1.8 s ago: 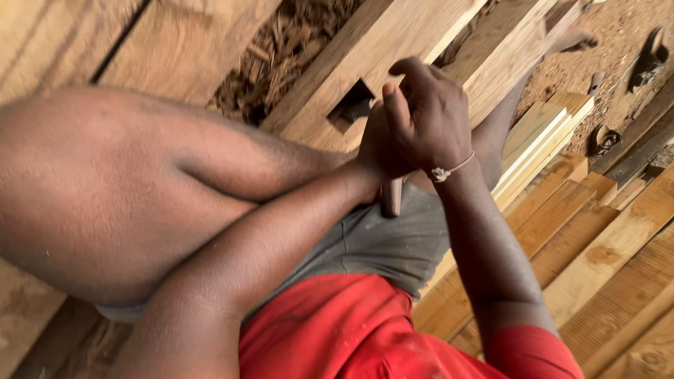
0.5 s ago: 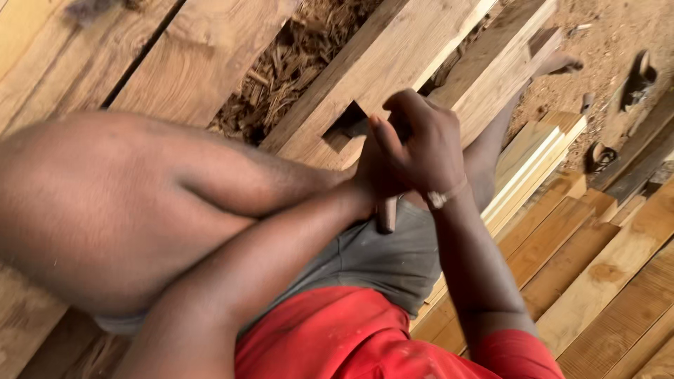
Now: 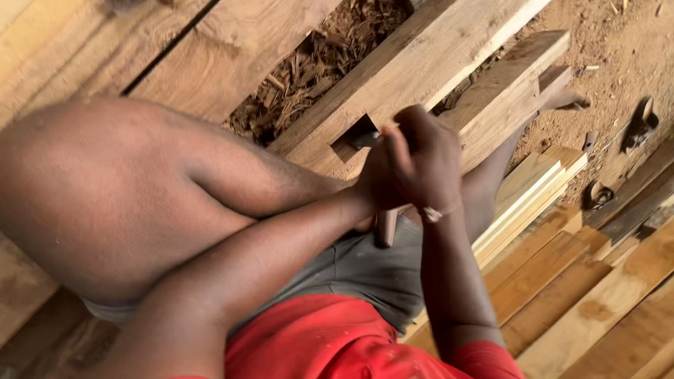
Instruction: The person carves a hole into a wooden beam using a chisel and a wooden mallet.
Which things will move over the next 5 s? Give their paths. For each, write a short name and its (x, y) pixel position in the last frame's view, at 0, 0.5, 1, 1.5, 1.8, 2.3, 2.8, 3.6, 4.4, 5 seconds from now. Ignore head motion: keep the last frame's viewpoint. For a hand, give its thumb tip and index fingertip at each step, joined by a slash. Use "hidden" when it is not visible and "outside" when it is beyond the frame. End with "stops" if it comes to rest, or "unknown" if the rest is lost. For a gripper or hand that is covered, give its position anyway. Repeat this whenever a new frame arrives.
wooden-handled chisel: (368, 139) (367, 133) (350, 138) (366, 128) (420, 143) (410, 74) (434, 79) (447, 145) (436, 145) (436, 125)
dark wooden mallet: (385, 226) (385, 226) (385, 226) (385, 226) (385, 226) (385, 226) (385, 226) (433, 172) outside (601, 310)
left hand: (421, 159)/(420, 143) (429, 164)/(419, 138) (414, 131)/(425, 135) (427, 128)/(428, 129) (430, 139)/(423, 131) (455, 90)/(433, 71) (446, 106)/(434, 82) (488, 140)/(473, 133) (451, 165)/(445, 157) (448, 148)/(446, 134)
right hand: (376, 122)/(393, 121) (375, 122)/(391, 117) (353, 132)/(373, 124) (372, 118)/(387, 107) (436, 96)/(424, 90) (345, 205)/(339, 161) (408, 185)/(409, 170) (397, 184)/(428, 161) (572, 348)/(606, 318) (509, 257)/(550, 269)

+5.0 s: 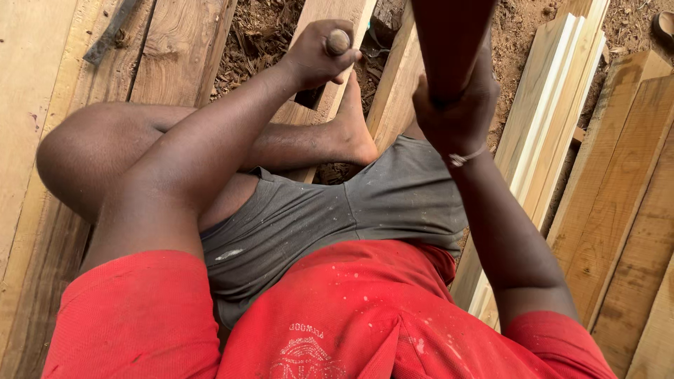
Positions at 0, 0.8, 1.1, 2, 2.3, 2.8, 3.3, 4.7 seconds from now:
wooden-handled chisel: (336, 44) (329, 43) (326, 44) (331, 41) (333, 40) hidden hidden (301, 13)
dark wooden mallet: (453, 37) (386, 29) (370, 33) (340, 51) (438, 41) (340, 64) (341, 60) (400, 37)
left hand: (357, 53)/(352, 47) (348, 53)/(343, 48) (342, 56)/(340, 46) (340, 63)/(337, 53) (355, 51)/(346, 46) (358, 65)/(352, 61) (349, 63)/(349, 54) (309, 8)/(309, 12)
right hand: (428, 83)/(456, 63) (418, 88)/(440, 71) (419, 91)/(437, 75) (408, 98)/(416, 86) (393, 124)/(413, 113) (404, 99)/(415, 89) (398, 101)/(411, 90) (384, 85)/(401, 63)

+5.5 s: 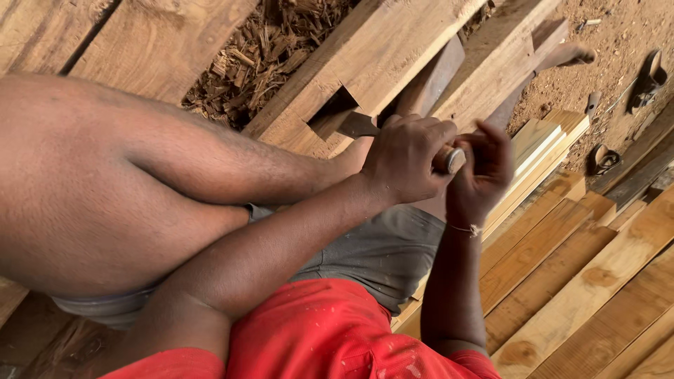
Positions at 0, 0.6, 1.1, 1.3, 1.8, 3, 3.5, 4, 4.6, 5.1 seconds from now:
wooden-handled chisel: (405, 142) (343, 109) (345, 117) (347, 120) (345, 132) (439, 105) (406, 118) hidden hidden hidden
left hand: (457, 164)/(446, 147) (424, 138)/(416, 128) (422, 139)/(413, 121) (420, 137)/(411, 119) (412, 142)/(407, 127) (451, 145)/(447, 113) (419, 141)/(417, 119) (413, 128)/(408, 125) (407, 139)/(414, 112) (415, 145)/(418, 122)
right hand: (463, 140)/(477, 126) (362, 110)/(362, 105) (371, 115)/(372, 114) (359, 119)/(369, 112) (357, 116)/(375, 112) (453, 163)/(440, 147) (463, 151)/(478, 119) (357, 101)/(371, 79) (358, 120)/(373, 112) (365, 126)/(380, 112)

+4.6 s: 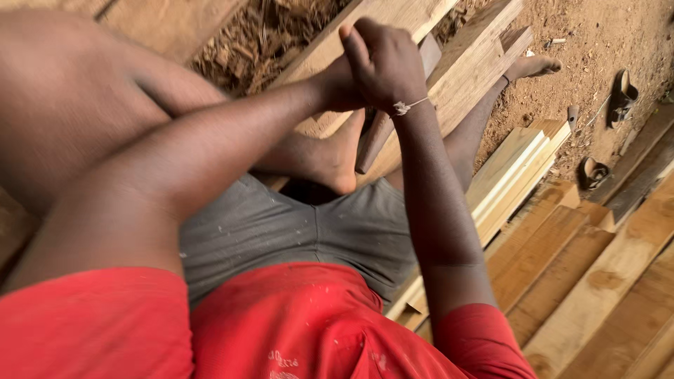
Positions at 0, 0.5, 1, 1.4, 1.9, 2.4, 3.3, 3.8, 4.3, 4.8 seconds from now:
wooden-handled chisel: hidden hidden hidden hidden hidden (379, 80) (346, 71) (344, 72) (350, 76) (348, 77)
left hand: (388, 97)/(393, 76) (395, 103)/(397, 86) (400, 106)/(405, 83) (391, 89)/(395, 81) (398, 116)/(402, 91) (420, 106)/(417, 87) (417, 100)/(407, 99) (417, 104)/(407, 99) stops
right hand: (338, 35)/(354, 50) (344, 42)/(360, 51) (353, 43)/(353, 33) (329, 32)/(351, 44) (375, 58)/(377, 57) (462, 74)/(442, 76) (363, 34)/(373, 41) (358, 30)/(362, 43) (366, 40)/(367, 54) (360, 39)/(366, 56)

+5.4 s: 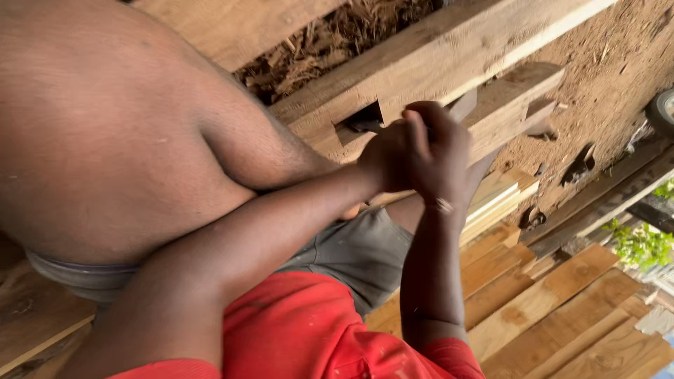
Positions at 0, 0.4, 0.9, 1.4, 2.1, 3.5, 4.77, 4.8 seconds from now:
wooden-handled chisel: (369, 126) (380, 134) (375, 109) (369, 115) (352, 128) (381, 128) (413, 122) (413, 131)
left hand: (439, 164)/(427, 149) (446, 164)/(431, 161) (426, 177)/(419, 163) (416, 167)/(413, 153) (376, 147)/(380, 145) (396, 160)/(393, 151) (402, 157)/(388, 149) (402, 156)/(388, 149)
right hand: (412, 111)/(412, 112) (506, 135)/(468, 120) (422, 122)/(399, 105) (404, 122)/(386, 114) (389, 118)/(375, 110) (435, 205)/(419, 203) (438, 165)/(424, 149) (439, 164)/(426, 148)

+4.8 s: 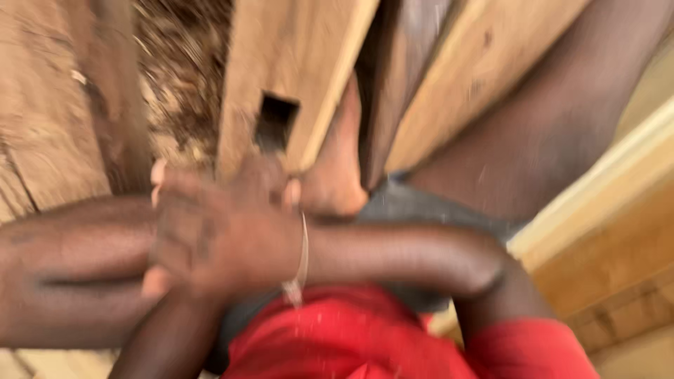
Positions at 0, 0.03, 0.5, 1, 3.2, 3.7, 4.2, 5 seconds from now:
wooden-handled chisel: (271, 142) (273, 160) (266, 134) (134, 255) hidden hidden hidden hidden
left hand: (276, 205)/(253, 203) (276, 205)/(253, 202) (268, 204)/(246, 198) (221, 244)/(197, 216) (275, 212)/(256, 190) (262, 214)/(253, 181) (250, 216)/(246, 172) (229, 197)/(252, 142)
right hand: (179, 295)/(176, 262) (177, 295)/(175, 262) (163, 228)/(183, 202) (276, 240)/(284, 193) unknown

